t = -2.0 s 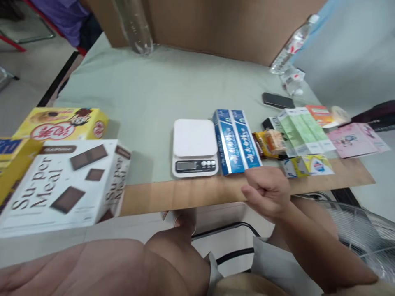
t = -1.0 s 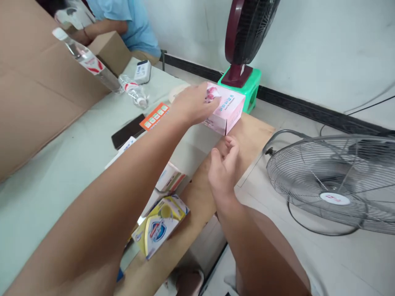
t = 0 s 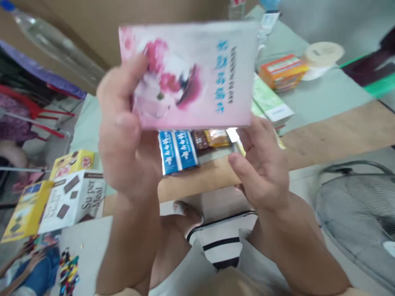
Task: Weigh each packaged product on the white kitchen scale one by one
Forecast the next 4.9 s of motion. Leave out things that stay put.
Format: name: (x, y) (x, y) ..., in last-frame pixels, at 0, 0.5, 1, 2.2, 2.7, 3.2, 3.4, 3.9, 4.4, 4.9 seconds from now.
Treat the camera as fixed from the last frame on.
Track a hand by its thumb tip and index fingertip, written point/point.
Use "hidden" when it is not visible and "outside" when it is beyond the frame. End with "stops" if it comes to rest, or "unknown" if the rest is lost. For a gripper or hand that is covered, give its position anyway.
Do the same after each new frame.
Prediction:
pink floral box: (196, 129) (112, 157) (80, 169) (92, 159) (91, 162) (93, 159) stops
yellow Safeguard soap box: (253, 149) (253, 149) (253, 149) (253, 149) (253, 149) (253, 149) (253, 149) (253, 149) (255, 144) (217, 134)
right hand: (222, 154)/(233, 104) (134, 179)/(133, 159) (137, 176)/(120, 149) (96, 170)/(85, 148) (82, 171)/(84, 156) (113, 194)/(119, 202) (132, 190)/(147, 199) (218, 128)/(230, 149) (264, 131)/(274, 137) (227, 140)/(231, 125)

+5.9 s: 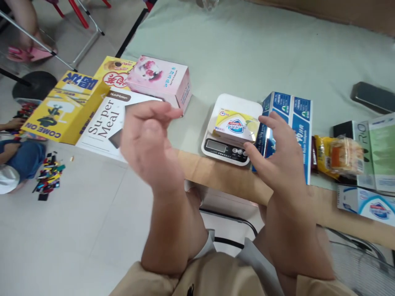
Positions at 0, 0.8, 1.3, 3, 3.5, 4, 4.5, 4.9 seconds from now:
yellow Safeguard soap box: (235, 127) (176, 164) (166, 162) (157, 159) (157, 159) (157, 159) hidden hidden
white and blue Safeguard soap box: (370, 206) hidden hidden (325, 200) (221, 132) (220, 138) (167, 164) (163, 163)
left hand: (152, 117)/(164, 110) (56, 127)/(84, 133) (111, 145)/(88, 164) (275, 171)/(280, 177) (198, 133)/(195, 132) (201, 110)/(210, 133) (13, 156)/(40, 160) (36, 138)/(59, 150)
right hand: (246, 144)/(254, 118) (186, 174)/(183, 162) (178, 176)/(175, 158) (285, 206)/(322, 162) (230, 147)/(241, 120) (228, 147)/(232, 126) (181, 173)/(171, 154) (178, 171)/(170, 154)

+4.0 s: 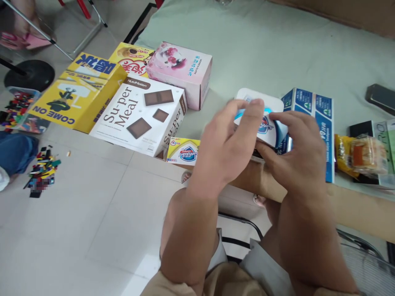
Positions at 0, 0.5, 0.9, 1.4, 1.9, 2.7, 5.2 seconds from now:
white and blue Safeguard soap box: (262, 125) (195, 153) (193, 152) (187, 152) (188, 150) stops
green toothpaste box: outside outside outside outside outside outside (271, 99)
left hand: (253, 90)/(252, 118) (31, 133)/(69, 138) (57, 116)/(86, 129) (87, 118)/(106, 128) (83, 118)/(111, 127) (77, 130)/(128, 131) (295, 125)/(279, 119)
right hand: (256, 140)/(262, 116) (201, 167)/(194, 145) (198, 165)/(192, 146) (195, 166)/(195, 145) (198, 170)/(203, 135) (249, 179)/(275, 138) unknown

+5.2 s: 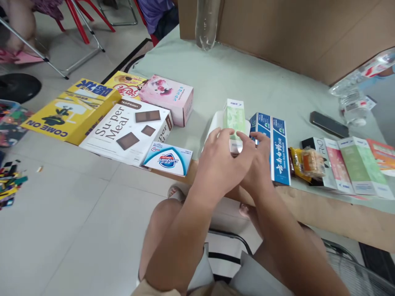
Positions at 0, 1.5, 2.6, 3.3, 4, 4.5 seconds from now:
green toothpaste box: (235, 122) (266, 135) (242, 125) (196, 126) (195, 123) (195, 123)
left hand: (246, 140)/(240, 136) (256, 147)/(243, 136) (227, 142)/(230, 129) (148, 126)/(150, 123) (158, 121)/(169, 124) (353, 186)/(353, 188)

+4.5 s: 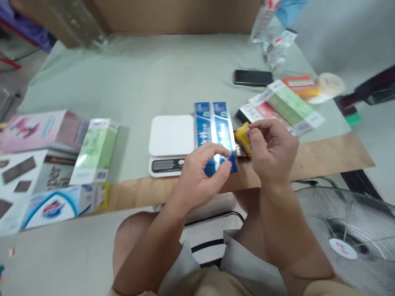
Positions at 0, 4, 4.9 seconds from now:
left hand: (229, 160)/(232, 161) outside (256, 135)/(249, 146)
right hand: (252, 129)/(244, 130) (95, 137)/(92, 124) (323, 122)/(328, 121)

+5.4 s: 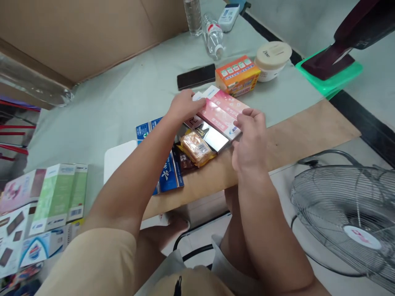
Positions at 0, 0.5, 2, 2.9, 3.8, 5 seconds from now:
pink toothpaste box: (217, 116) (99, 142) (92, 177) (88, 192) (84, 190) (84, 190)
pink toothpaste box: (231, 104) (231, 104) (231, 104) (231, 104) (231, 104) (233, 90)
left hand: (204, 104)/(196, 103) (40, 137)/(50, 134) (68, 220)/(85, 192) unknown

